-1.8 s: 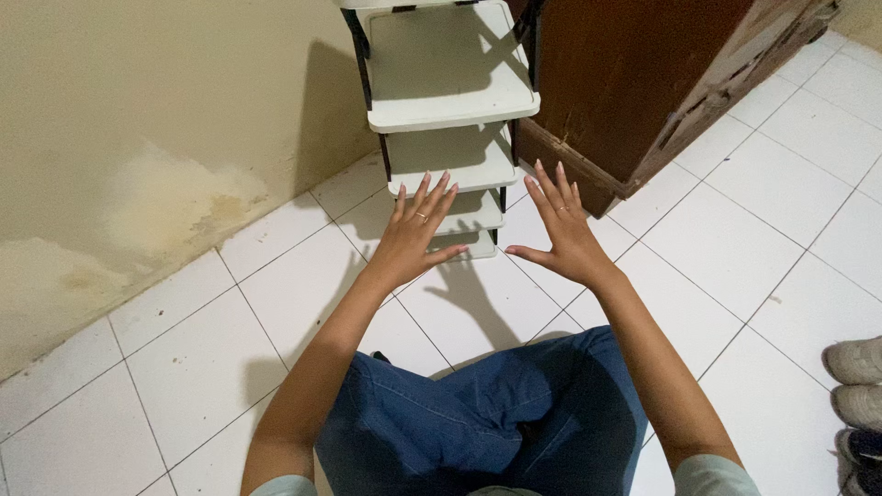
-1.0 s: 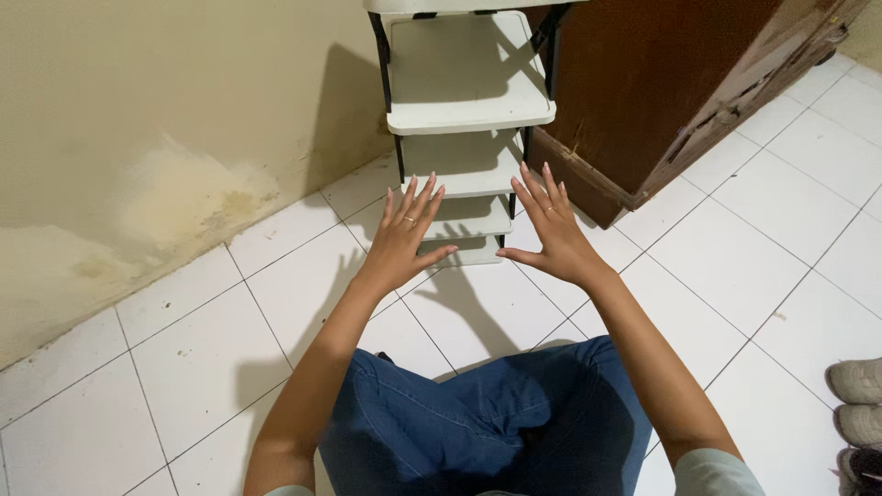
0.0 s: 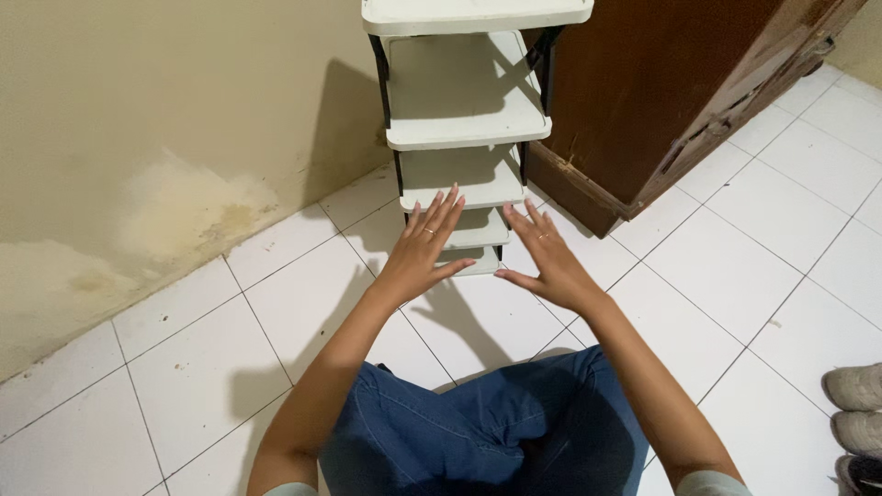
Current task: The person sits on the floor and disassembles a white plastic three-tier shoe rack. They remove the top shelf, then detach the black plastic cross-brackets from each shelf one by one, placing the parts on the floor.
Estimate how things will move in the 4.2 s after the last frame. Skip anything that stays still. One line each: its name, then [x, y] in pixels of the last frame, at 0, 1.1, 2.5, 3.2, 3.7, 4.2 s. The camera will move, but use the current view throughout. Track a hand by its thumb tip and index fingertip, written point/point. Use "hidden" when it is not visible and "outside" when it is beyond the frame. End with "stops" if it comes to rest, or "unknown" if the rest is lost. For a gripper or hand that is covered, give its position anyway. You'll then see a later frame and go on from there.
white and black tiered shoe rack: [460, 183] [460, 183] [460, 183] [449, 191] stops
left hand: [476, 268]/[463, 201] [410, 109]/[340, 40] [380, 37]/outside [379, 40]/outside [383, 48]/[375, 3] [355, 30]/[344, 1]
right hand: [496, 278]/[506, 210] [446, 157]/[427, 73] [394, 22]/outside [407, 20]/outside unknown

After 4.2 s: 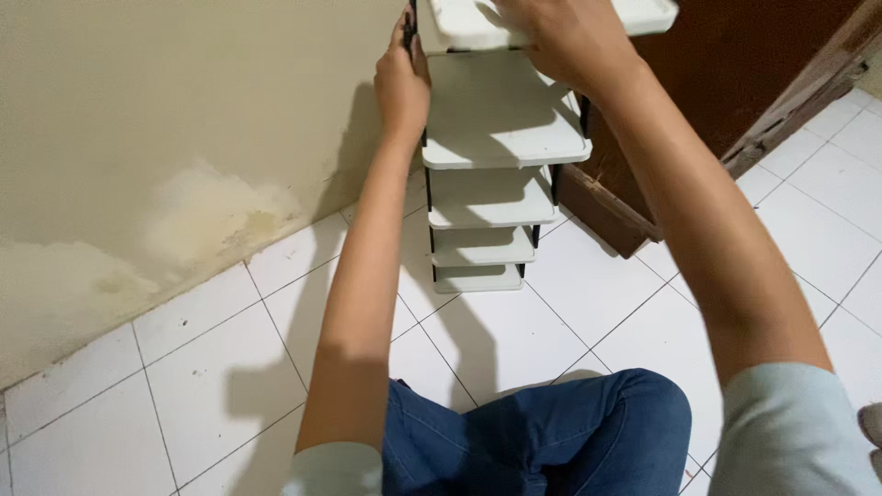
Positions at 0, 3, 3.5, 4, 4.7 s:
white plastic top shelf panel: [551, 17] hidden outside outside [737, 238]
white and black tiered shoe rack: [492, 203] [499, 200] [501, 200] [496, 198] [527, 180]
black plastic cross-bracket: hidden outside outside [589, 17] [589, 17]
left hand: [414, 36]/[406, 7] outside outside outside [658, 299]/[652, 278]

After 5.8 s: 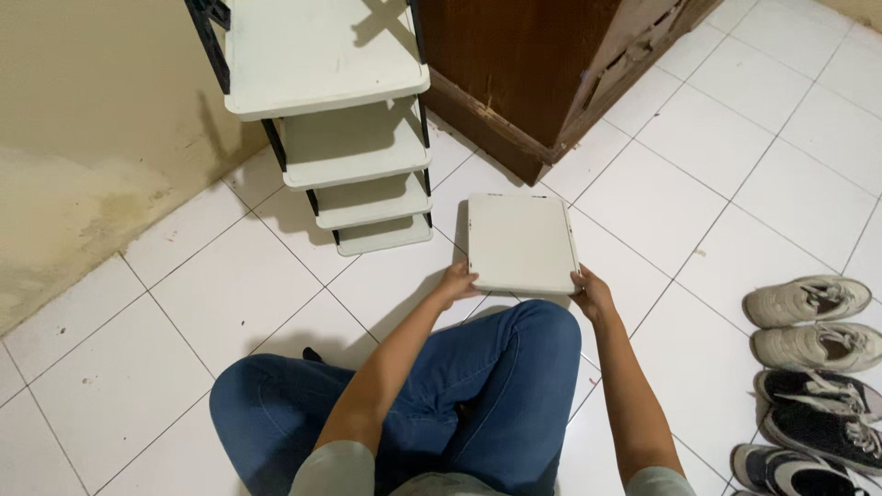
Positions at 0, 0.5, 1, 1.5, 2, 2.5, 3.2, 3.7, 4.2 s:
white plastic top shelf panel: [521, 244] [519, 246] [522, 246] [524, 245] [497, 251] stops
white shelf panel with black brackets: [324, 41] [324, 41] [324, 41] [324, 41] [324, 41] [324, 41] [324, 41] [201, 113] [184, 129]
white and black tiered shoe rack: [354, 149] [354, 149] [354, 149] [354, 149] [354, 149] [354, 149] [326, 161] [275, 227] [270, 238]
left hand: [483, 271]/[482, 260] [487, 281]/[481, 262] [489, 283]/[478, 260] [486, 279]/[475, 258] [503, 282]/[488, 265] [303, 193]/[279, 173] [260, 153]/[255, 135] [192, 217]/[188, 208] [189, 230]/[161, 209]
right hand: [570, 264]/[568, 254] [565, 270]/[570, 256] [565, 267]/[569, 255] [580, 269]/[579, 260] [586, 270]/[583, 260] [503, 185]/[503, 166] [404, 163]/[412, 121] [359, 213]/[362, 173] [352, 217]/[352, 161]

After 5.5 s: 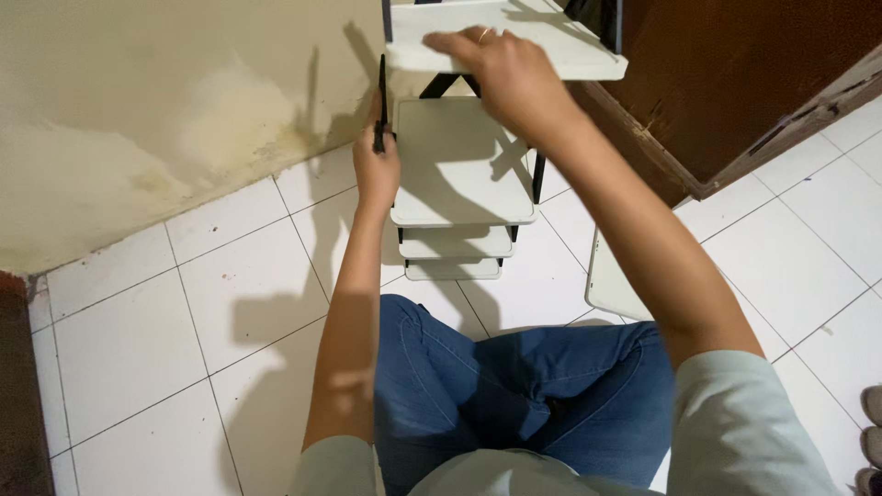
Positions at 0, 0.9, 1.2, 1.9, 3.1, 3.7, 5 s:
white shelf panel with black brackets: [503, 37] [490, 33] [472, 53] [472, 64] [501, 49] [619, 109] [427, 304]
white and black tiered shoe rack: [462, 186] [465, 195] [460, 201] [468, 203] [489, 198] [489, 198] [461, 154]
black plastic cross-bracket: hidden outside outside outside outside hidden [315, 245]
left hand: [388, 129]/[388, 126] [474, 142]/[468, 125] [425, 63]/[450, 54] [401, 56]/[438, 40] [417, 44]/[450, 37] [449, 142]/[478, 142] [329, 335]/[338, 318]
right hand: [488, 70]/[433, 38] [454, 126]/[418, 65] [444, 113]/[406, 70] [447, 131]/[405, 90] [497, 137]/[450, 113] [567, 221]/[537, 219] [517, 219]/[550, 187]

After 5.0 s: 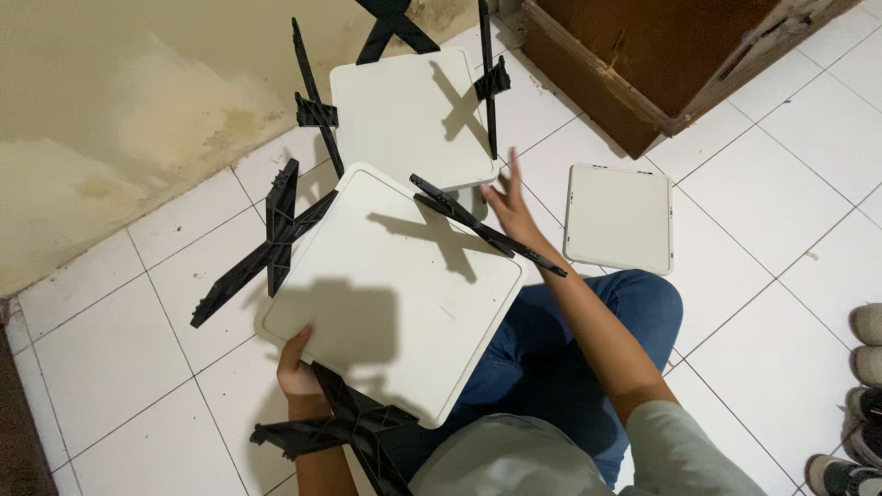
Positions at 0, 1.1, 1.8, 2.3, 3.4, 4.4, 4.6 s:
white shelf panel with black brackets: [393, 293] [406, 257] [467, 257] [493, 247] [497, 289] stops
white and black tiered shoe rack: [409, 127] [385, 138] stops
black plastic cross-bracket: [276, 244] [332, 231] [501, 331] [544, 270] [570, 335] [579, 343] [583, 306]
left hand: [306, 335]/[313, 315] [345, 317]/[341, 302] [430, 338]/[432, 294] [465, 265]/[453, 204] [501, 311]/[529, 235] [507, 320]/[534, 280] [497, 289]/[501, 230]
right hand: [485, 187]/[516, 148] [509, 151]/[493, 150] [560, 234]/[558, 213] [554, 285]/[538, 257] [532, 288]/[557, 292] [552, 292]/[547, 294] [563, 250]/[543, 247]

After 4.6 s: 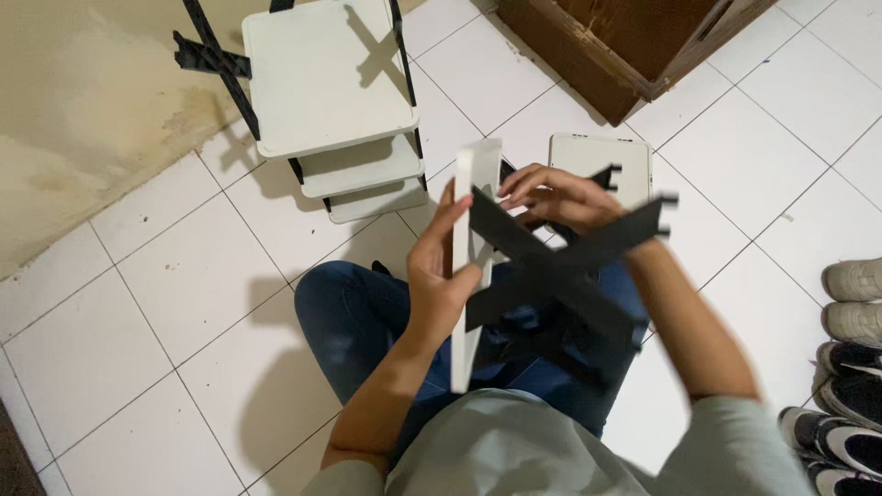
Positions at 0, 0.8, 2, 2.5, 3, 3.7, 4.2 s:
white shelf panel with black brackets: [471, 262] [465, 269] [481, 265] [466, 233] [459, 252] [471, 248] [475, 254]
black plastic cross-bracket: [558, 273] [553, 259] [566, 309] [560, 260] [547, 247] [562, 255] [565, 245]
left hand: [471, 262]/[472, 200] [478, 251]/[454, 172] [467, 298]/[482, 231] [466, 263]/[455, 199] [465, 228]/[432, 155] [484, 228]/[441, 165] [478, 231]/[438, 162]
right hand: [536, 217]/[517, 216] [483, 315]/[479, 300] [481, 330]/[474, 325] [510, 256]/[501, 218] [505, 244]/[489, 220] [519, 251]/[501, 222] [531, 239]/[506, 229]

